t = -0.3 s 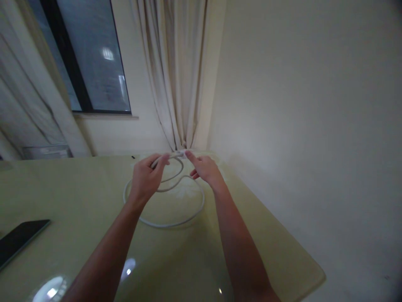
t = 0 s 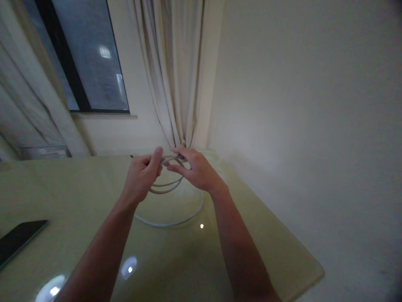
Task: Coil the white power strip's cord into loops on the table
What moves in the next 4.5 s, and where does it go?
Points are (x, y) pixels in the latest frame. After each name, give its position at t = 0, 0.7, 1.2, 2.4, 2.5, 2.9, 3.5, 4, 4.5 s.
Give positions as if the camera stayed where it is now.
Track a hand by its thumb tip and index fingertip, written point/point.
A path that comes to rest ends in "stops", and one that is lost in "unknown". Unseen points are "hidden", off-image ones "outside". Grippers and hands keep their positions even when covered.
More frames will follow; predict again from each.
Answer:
white power strip with cord: (178, 158) (191, 172) (198, 191) (192, 193) (189, 193) (180, 189) (178, 185) (173, 188) (163, 181)
left hand: (162, 149)/(161, 172) (159, 146)/(165, 165) (164, 149)/(162, 168) (162, 149)/(164, 162) (162, 151)/(166, 160) (171, 164)/(175, 168) (167, 155)/(175, 161) (165, 158)/(168, 161) (165, 155)/(173, 153)
right hand: (166, 164)/(169, 153) (193, 141)/(190, 156) (180, 151)/(188, 158) (198, 132)/(196, 148) (203, 130)/(198, 146) (210, 135)/(208, 151) (211, 138)/(208, 151) (209, 135)/(205, 152) (211, 145)/(204, 163)

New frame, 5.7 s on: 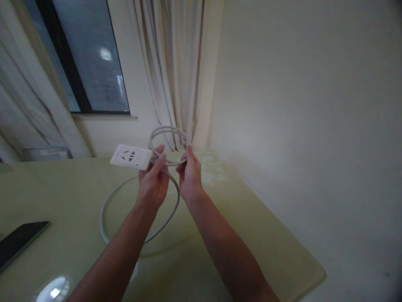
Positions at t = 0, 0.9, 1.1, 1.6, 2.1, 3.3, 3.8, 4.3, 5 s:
white power strip with cord: (132, 157) (161, 159) (169, 157) (195, 163) (189, 160) (180, 177) (152, 164) (165, 153) (192, 187)
left hand: (167, 155)/(161, 148) (171, 179)/(168, 174) (173, 182)/(174, 180) (167, 179)/(169, 171) (172, 165)/(167, 177) (180, 174)/(189, 168) (167, 167)/(178, 166) (143, 145)/(152, 168) (168, 166)/(162, 169)
right hand: (189, 145)/(186, 159) (165, 177)/(160, 146) (165, 172)/(157, 169) (173, 169)/(172, 170) (184, 162)/(185, 161) (196, 154)/(195, 160) (178, 158)/(178, 162) (169, 161)/(178, 141) (175, 163)/(178, 164)

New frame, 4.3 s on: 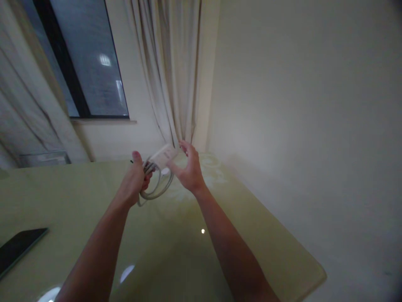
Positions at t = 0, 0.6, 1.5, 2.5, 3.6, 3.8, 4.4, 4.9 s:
white power strip with cord: (163, 156) (191, 190) (168, 183) (161, 170) (144, 175) (161, 180) (180, 178) (196, 177)
left hand: (142, 149)/(151, 171) (167, 170)/(161, 172) (152, 150)/(161, 159) (168, 165)/(171, 160) unknown
right hand: (168, 164)/(176, 145) (174, 166)/(176, 168) (175, 165)/(174, 166) (174, 161)/(172, 162) (170, 177)/(171, 179) (182, 178)/(184, 178) unknown

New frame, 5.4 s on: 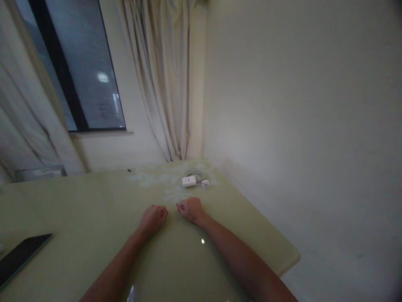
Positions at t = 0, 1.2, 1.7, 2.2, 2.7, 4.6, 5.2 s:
white power strip with cord: (189, 181) (180, 185) (163, 160) (178, 150) (208, 136) (175, 156) (195, 148)
left hand: (165, 211)/(159, 219) (171, 205)/(165, 216) (174, 193)/(174, 193) (160, 174)/(159, 186) (142, 174)/(145, 181) (117, 172)/(122, 175) (145, 183)/(137, 181)
right hand: (177, 206)/(182, 211) (185, 192)/(187, 190) (161, 173)/(164, 180) (172, 161)/(169, 166) (203, 144)/(201, 152) (182, 164)/(183, 170) (192, 161)/(193, 156)

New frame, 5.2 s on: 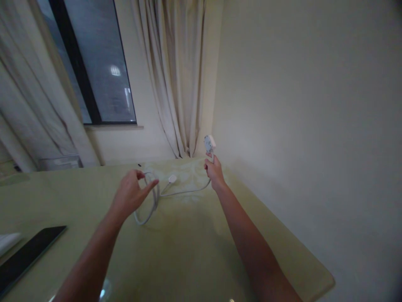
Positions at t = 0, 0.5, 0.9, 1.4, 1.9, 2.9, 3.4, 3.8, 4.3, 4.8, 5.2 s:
white power strip with cord: (210, 145) (210, 144) (205, 145) (194, 156) (256, 130) (261, 90) (212, 113) (198, 125) (186, 152) (163, 149) (144, 165)
left hand: (156, 181)/(147, 177) (118, 196)/(118, 199) (159, 190)/(154, 194) (156, 177)/(155, 179) (92, 123)/(88, 112) unknown
right hand: (205, 159)/(206, 153) (206, 161)/(206, 153) (202, 161)/(202, 155) (208, 153)/(203, 157) (258, 150)/(253, 146) (230, 78)/(226, 82) unknown

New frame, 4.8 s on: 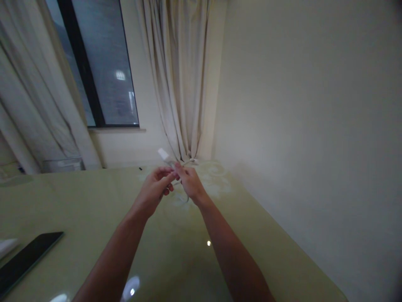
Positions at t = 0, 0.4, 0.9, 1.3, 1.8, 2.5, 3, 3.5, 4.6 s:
white power strip with cord: (164, 154) (144, 171) (123, 169) (124, 166) (113, 168) (103, 180) (18, 190) (129, 150) (179, 167)
left hand: (180, 172)/(172, 173) (180, 170)/(180, 171) (163, 161)/(166, 166) (173, 169)/(166, 167) (152, 161)/(151, 164) (124, 167)/(126, 172) (77, 164)/(85, 171) (131, 163)/(138, 162) (156, 163)/(157, 163)
right hand: (177, 162)/(176, 179) (178, 162)/(173, 177) (174, 166)/(180, 164) (162, 184)/(168, 161) (168, 185)/(164, 160) (201, 159)/(195, 163) unknown

